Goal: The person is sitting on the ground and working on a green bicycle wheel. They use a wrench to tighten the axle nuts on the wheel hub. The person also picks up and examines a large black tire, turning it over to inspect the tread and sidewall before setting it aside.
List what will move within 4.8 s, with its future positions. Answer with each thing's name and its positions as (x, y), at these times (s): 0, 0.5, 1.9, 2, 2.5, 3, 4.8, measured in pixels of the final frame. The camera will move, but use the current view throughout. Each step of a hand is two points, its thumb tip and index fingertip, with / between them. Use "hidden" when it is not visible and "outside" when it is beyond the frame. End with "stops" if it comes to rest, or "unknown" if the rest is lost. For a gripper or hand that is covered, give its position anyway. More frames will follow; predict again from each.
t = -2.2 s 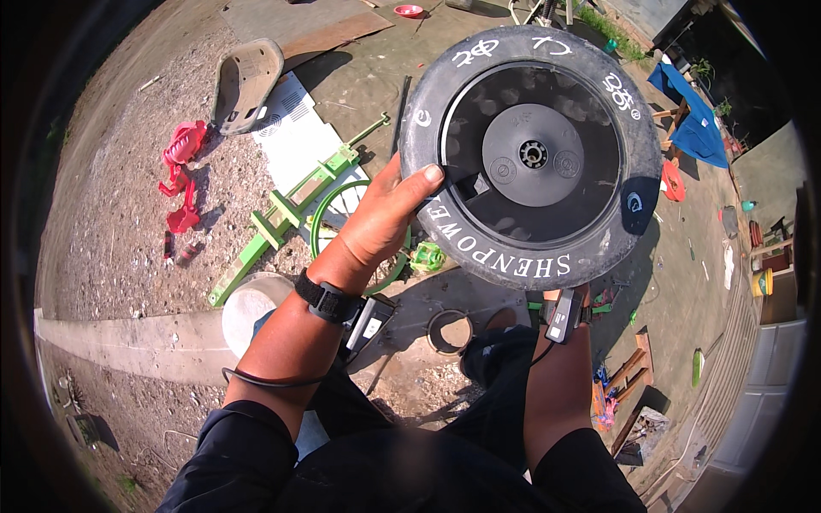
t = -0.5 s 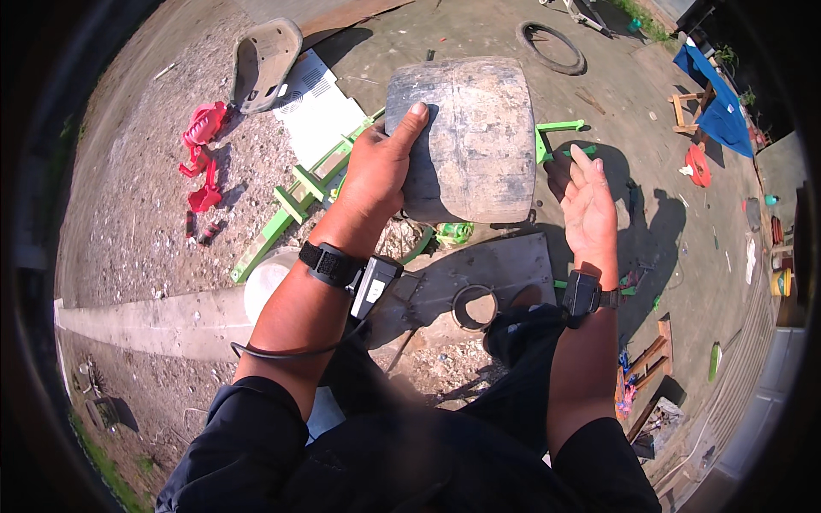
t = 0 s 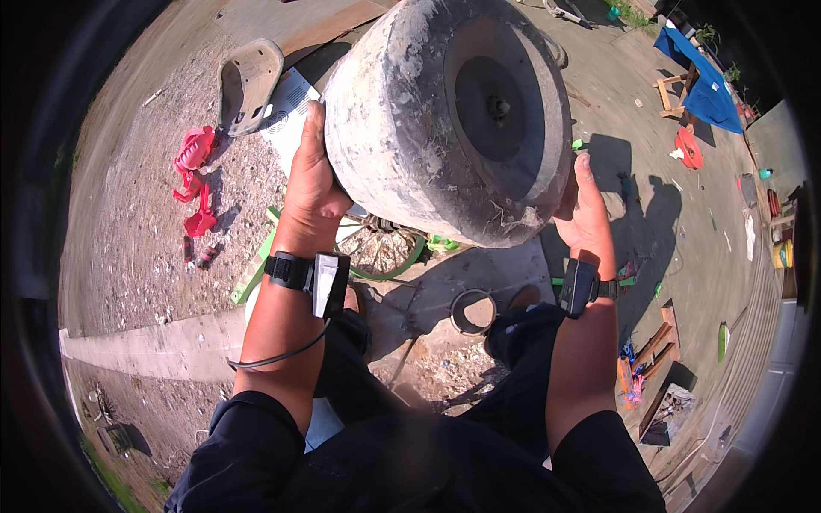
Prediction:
wide black plastic tire: (446, 122) (467, 140) (479, 160) (479, 164) (490, 159) (499, 156) (507, 176)
left hand: (311, 104)/(363, 92) (326, 106)/(386, 103) (517, 242)/(490, 159) (516, 250)/(496, 164) (493, 229)/(474, 147) (508, 231)/(484, 149) (523, 236)/(491, 178)
right hand: (582, 154)/(552, 146) (598, 167)/(559, 157) (593, 160)/(554, 151) (597, 161)/(559, 151) (596, 155)/(569, 145) (606, 161)/(587, 159) (607, 182)/(584, 171)

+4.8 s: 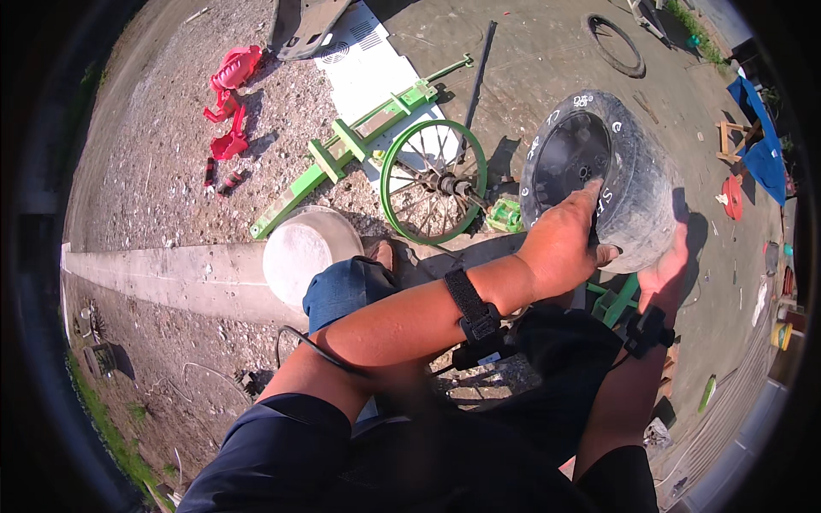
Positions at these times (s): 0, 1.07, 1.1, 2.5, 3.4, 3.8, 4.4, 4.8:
wide black plastic tire: (599, 180) (583, 187) (583, 185) (584, 155) (596, 152) (595, 150) (603, 147) (603, 140)
left hand: (610, 251)/(592, 180) (560, 142)/(553, 161) (561, 139)/(556, 158) (535, 105)/(554, 123) (532, 99)/(557, 115) (531, 98)/(558, 116) (518, 89)/(552, 107) (506, 83)/(545, 100)
right hand: (684, 218)/(663, 198) (666, 218)/(655, 200) (668, 218)/(657, 200) (646, 215)/(638, 199) (671, 214)/(658, 232) (672, 215)/(657, 225) (680, 222)/(665, 208) (678, 225)/(667, 207)

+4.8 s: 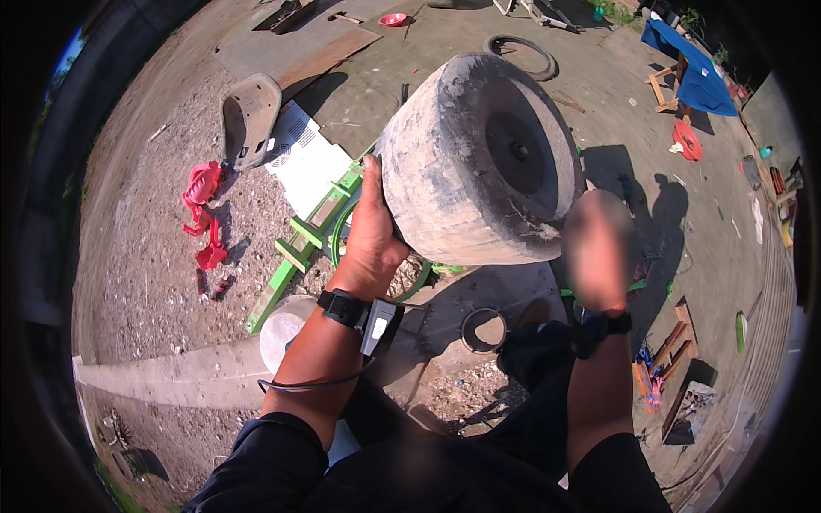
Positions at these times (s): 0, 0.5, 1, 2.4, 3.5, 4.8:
wide black plastic tire: (478, 162) (481, 160) (482, 163) (485, 188) (478, 215) (484, 211)
right hand: (593, 199)/(582, 187) (594, 195)/(582, 180) (597, 190)/(595, 177) (628, 196)/(622, 198) (525, 221)/(523, 215) (527, 221)/(519, 210)

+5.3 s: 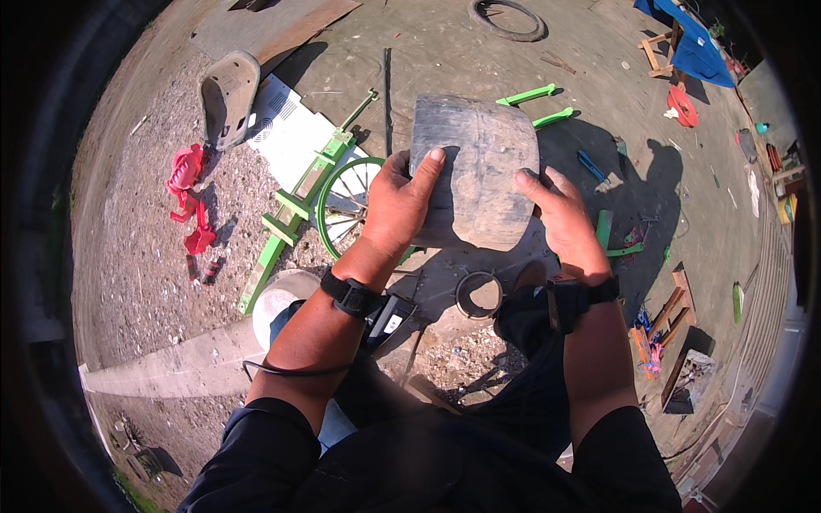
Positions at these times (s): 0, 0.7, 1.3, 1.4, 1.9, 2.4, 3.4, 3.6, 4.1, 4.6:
wide black plastic tire: (473, 172) (475, 179) (477, 180) (477, 179) (478, 180) (479, 183) (482, 185) (486, 175) (489, 153) (505, 88)
left hand: (437, 153)/(425, 162) (426, 149)/(426, 159) (423, 144)/(426, 154) (425, 144)/(426, 154) (433, 151)/(435, 155) (440, 155)/(438, 157) (456, 167)/(438, 157) (465, 178)/(447, 146) (457, 170)/(449, 154) (464, 188)/(448, 133)
right hand: (521, 177)/(514, 170) (524, 174)/(516, 168) (523, 178)/(518, 167) (524, 178)/(521, 166) (523, 179)/(521, 167) (529, 168)/(522, 164) (545, 158)/(527, 159) (545, 159)/(531, 155) (545, 172)/(534, 159) (567, 177)/(560, 139)

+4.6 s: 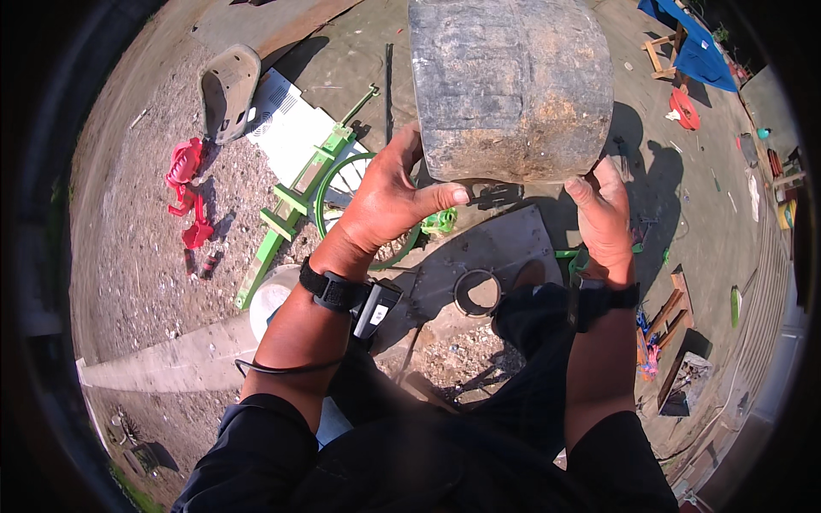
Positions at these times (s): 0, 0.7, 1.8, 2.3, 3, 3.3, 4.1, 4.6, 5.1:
wide black plastic tire: (509, 85) (494, 104) (488, 152) (489, 158) (489, 160) (483, 152) (484, 140) stops
left hand: (466, 185)/(450, 129) (467, 181)/(445, 138) (469, 184)/(451, 156) (473, 183)/(456, 166) (473, 189)/(451, 169) (479, 210)/(447, 160) (489, 227)/(467, 156) stops
right hand: (570, 176)/(564, 138) (540, 178)/(544, 147) (538, 172)/(536, 154) (537, 165)/(535, 162) (538, 163)/(528, 155) (563, 147)/(530, 147) (581, 158)/(551, 149) stops

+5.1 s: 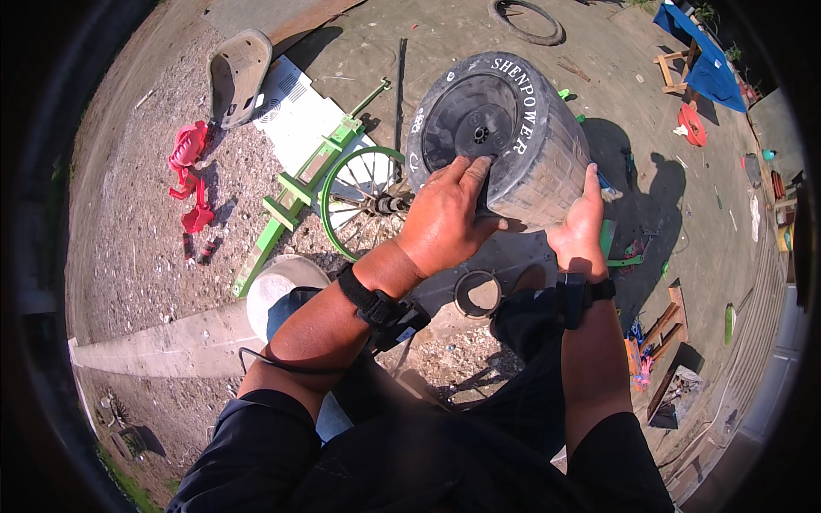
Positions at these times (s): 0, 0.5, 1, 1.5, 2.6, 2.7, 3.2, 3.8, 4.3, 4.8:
wide black plastic tire: (499, 141) (499, 141) (499, 141) (498, 142) (497, 142) (497, 142) (496, 141) (502, 153) (472, 170) (221, 81)
left hand: (500, 226)/(483, 156) (500, 226)/(484, 159) (500, 224)/(486, 155) (498, 226)/(482, 158) (501, 225)/(484, 155) (501, 226)/(484, 155) (501, 223)/(484, 154) (493, 179)/(476, 153) (444, 139)/(452, 149) (172, 121)/(187, 110)

